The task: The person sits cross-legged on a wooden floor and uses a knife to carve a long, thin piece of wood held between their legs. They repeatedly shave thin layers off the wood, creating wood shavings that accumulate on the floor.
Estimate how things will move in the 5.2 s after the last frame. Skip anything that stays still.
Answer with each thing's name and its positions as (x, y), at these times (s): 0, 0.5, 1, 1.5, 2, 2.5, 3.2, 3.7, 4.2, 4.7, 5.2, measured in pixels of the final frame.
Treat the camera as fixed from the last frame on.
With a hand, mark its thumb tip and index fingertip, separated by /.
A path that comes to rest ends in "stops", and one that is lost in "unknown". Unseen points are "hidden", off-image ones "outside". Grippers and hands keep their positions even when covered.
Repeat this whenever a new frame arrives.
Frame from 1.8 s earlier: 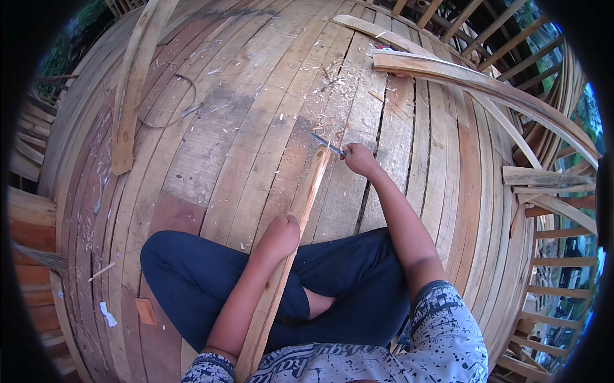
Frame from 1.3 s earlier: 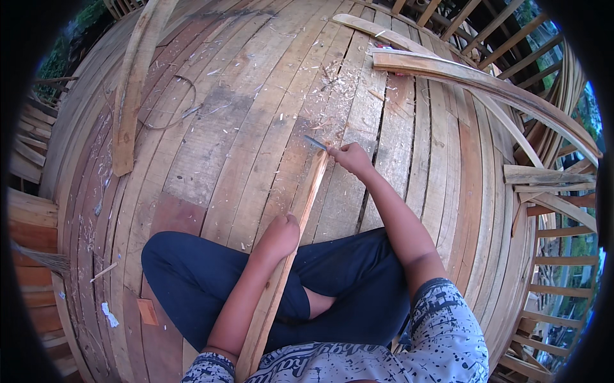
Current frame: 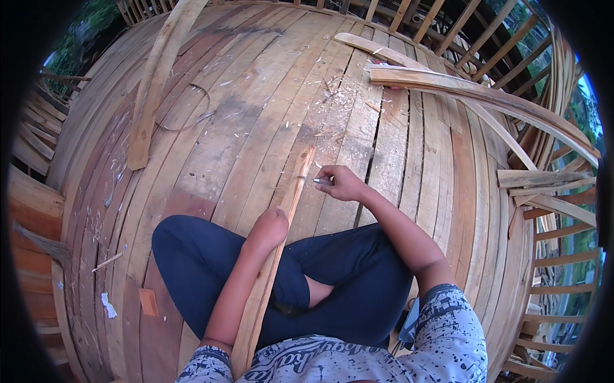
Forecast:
long thin wooden slat: (274, 253) (276, 266) (275, 265) (275, 264) (273, 262) (275, 263) (275, 265) (275, 267) (276, 260) (284, 252) (284, 251)
knife: (313, 180) (299, 194) (295, 195) (304, 177) (306, 171) (309, 170) (296, 191) (320, 160) (312, 164) (303, 181) (315, 170)
left hand: (280, 205)/(278, 221) (281, 213)/(280, 229) (280, 216)/(281, 231) (280, 215)/(281, 231) (277, 215)/(278, 230) (282, 215)/(281, 231) (281, 216)/(281, 229) (285, 213)/(284, 225) (282, 212)/(285, 225) (292, 216)/(299, 231) (289, 211)/(295, 231)
right hand: (318, 188)/(319, 180) (311, 189)/(321, 204) (310, 190)/(322, 200) (319, 172)/(325, 181) (316, 169)/(325, 178) (322, 163)/(331, 173) (308, 183)/(320, 190) (332, 156)/(340, 166) (321, 158)/(331, 169) (315, 182)/(330, 187) (325, 174)/(340, 182)

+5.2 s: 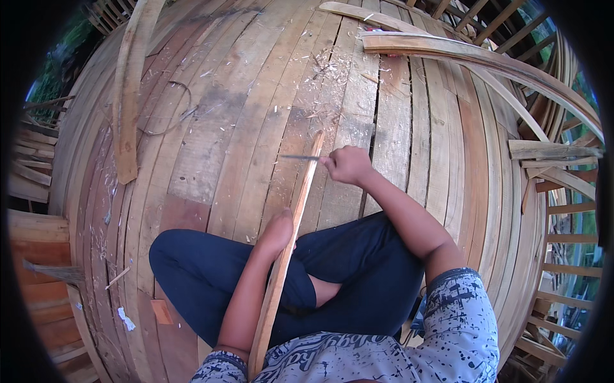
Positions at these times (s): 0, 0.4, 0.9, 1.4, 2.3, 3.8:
knife: (310, 158) (308, 161) (297, 173) (297, 168) (308, 153) (312, 140)
right hand: (322, 161)/(339, 168) (319, 165)/(337, 172) (310, 172)/(329, 174) (310, 168)/(332, 172) (321, 155)/(340, 161) (325, 142)/(341, 146)

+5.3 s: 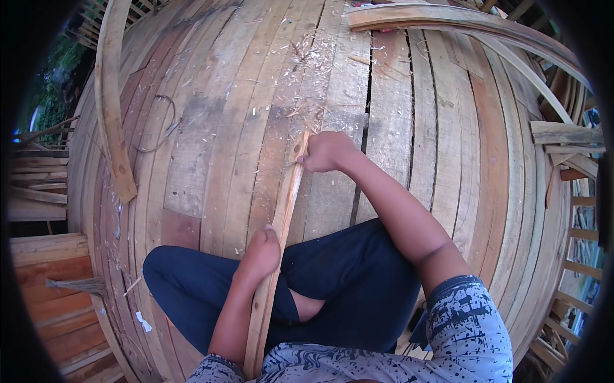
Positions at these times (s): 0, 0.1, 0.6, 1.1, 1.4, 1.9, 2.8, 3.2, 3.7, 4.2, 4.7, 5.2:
long thin wooden slat: (275, 253) (280, 253) (280, 250) (279, 251) (268, 257) (240, 267) (224, 288) (259, 290) (235, 266) (241, 256) (239, 252) (241, 248)
knife: (296, 164) (309, 136) (317, 129) (320, 128) (314, 127) (270, 137) (283, 149) (270, 153) (254, 174) (273, 156) (263, 173) (273, 158)
left hand: (269, 224)/(272, 239) (270, 223)/(274, 239) (270, 223)/(273, 240) (269, 224)/(274, 237) (266, 218)/(278, 234) (236, 247)/(247, 268) (225, 236)/(247, 252) (259, 254)/(276, 265) (247, 238)/(248, 248) (254, 235)/(252, 241) stops
right hand: (307, 151)/(324, 145) (309, 148)/(327, 144) (321, 139)/(338, 140) (332, 129)/(346, 134) (325, 132)/(340, 137) (281, 166)/(289, 168) (298, 169)/(303, 167) (283, 166)/(286, 166) (268, 169)/(290, 183) (285, 161)/(298, 165) (281, 170)/(295, 178) (286, 163)/(298, 172)

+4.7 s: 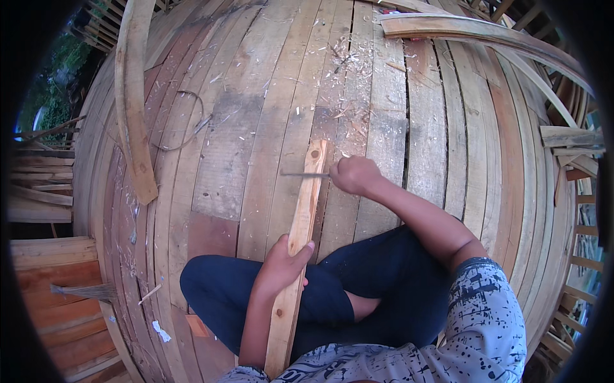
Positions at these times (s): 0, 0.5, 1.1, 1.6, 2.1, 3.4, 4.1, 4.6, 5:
long thin wooden slat: (295, 257) (297, 252) (298, 252) (297, 254) (303, 250) (307, 254) (303, 249) (311, 255) (308, 255)
knife: (312, 174) (322, 159) (323, 160) (324, 158) (313, 152) (311, 175) (312, 155) (336, 144) (313, 172)
left hand: (314, 241)/(304, 247) (313, 241)/(304, 246) (314, 243)/(301, 247) (315, 243)/(303, 248) (313, 236)/(311, 249) (314, 231)/(317, 250) (306, 227)/(313, 247) (318, 238)/(316, 256) (316, 238)/(315, 258)
right hand: (333, 172)/(343, 180) (337, 165)/(345, 175) (334, 168)/(342, 173) (340, 161)/(347, 168) (334, 152)/(347, 163) (338, 162)/(348, 170) (336, 153)/(347, 162) (351, 144)/(360, 155) (340, 152)/(351, 161)

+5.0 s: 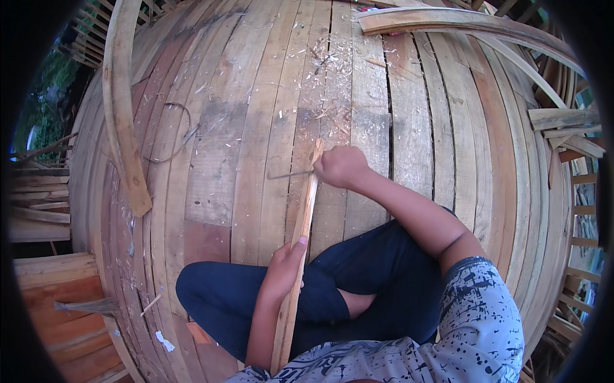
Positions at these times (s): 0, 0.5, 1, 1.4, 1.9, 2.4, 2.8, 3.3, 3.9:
knife: (298, 173) (310, 139) (357, 92) (322, 110) (325, 127) (322, 130) (332, 108) (343, 99) (333, 109)
right hand: (324, 152)/(336, 159) (334, 129)/(345, 140) (367, 97)/(376, 113) (335, 121)/(341, 126) (339, 125)/(343, 129) (330, 130)/(344, 140) (339, 112)/(353, 125) (338, 110)/(359, 126) (350, 115)/(348, 111)

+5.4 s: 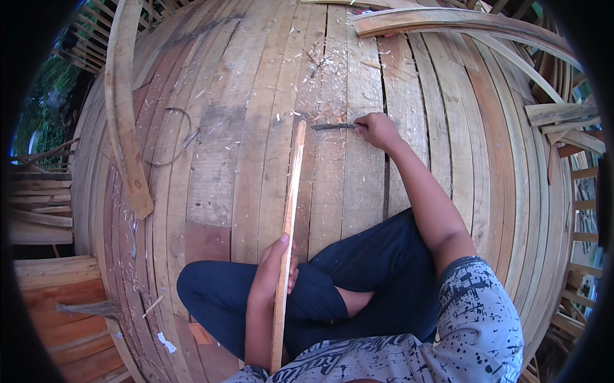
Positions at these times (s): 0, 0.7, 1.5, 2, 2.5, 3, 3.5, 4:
knife: (341, 125) (305, 180) (330, 120) (348, 124) (358, 140) (363, 194) (356, 202) (344, 181)
right hand: (357, 138)/(352, 129) (328, 169)/(316, 165) (352, 132)/(343, 126) (371, 129)/(362, 123) (385, 129)/(376, 123) (381, 170)/(370, 168) (371, 177)/(360, 174) (366, 164)/(357, 160)

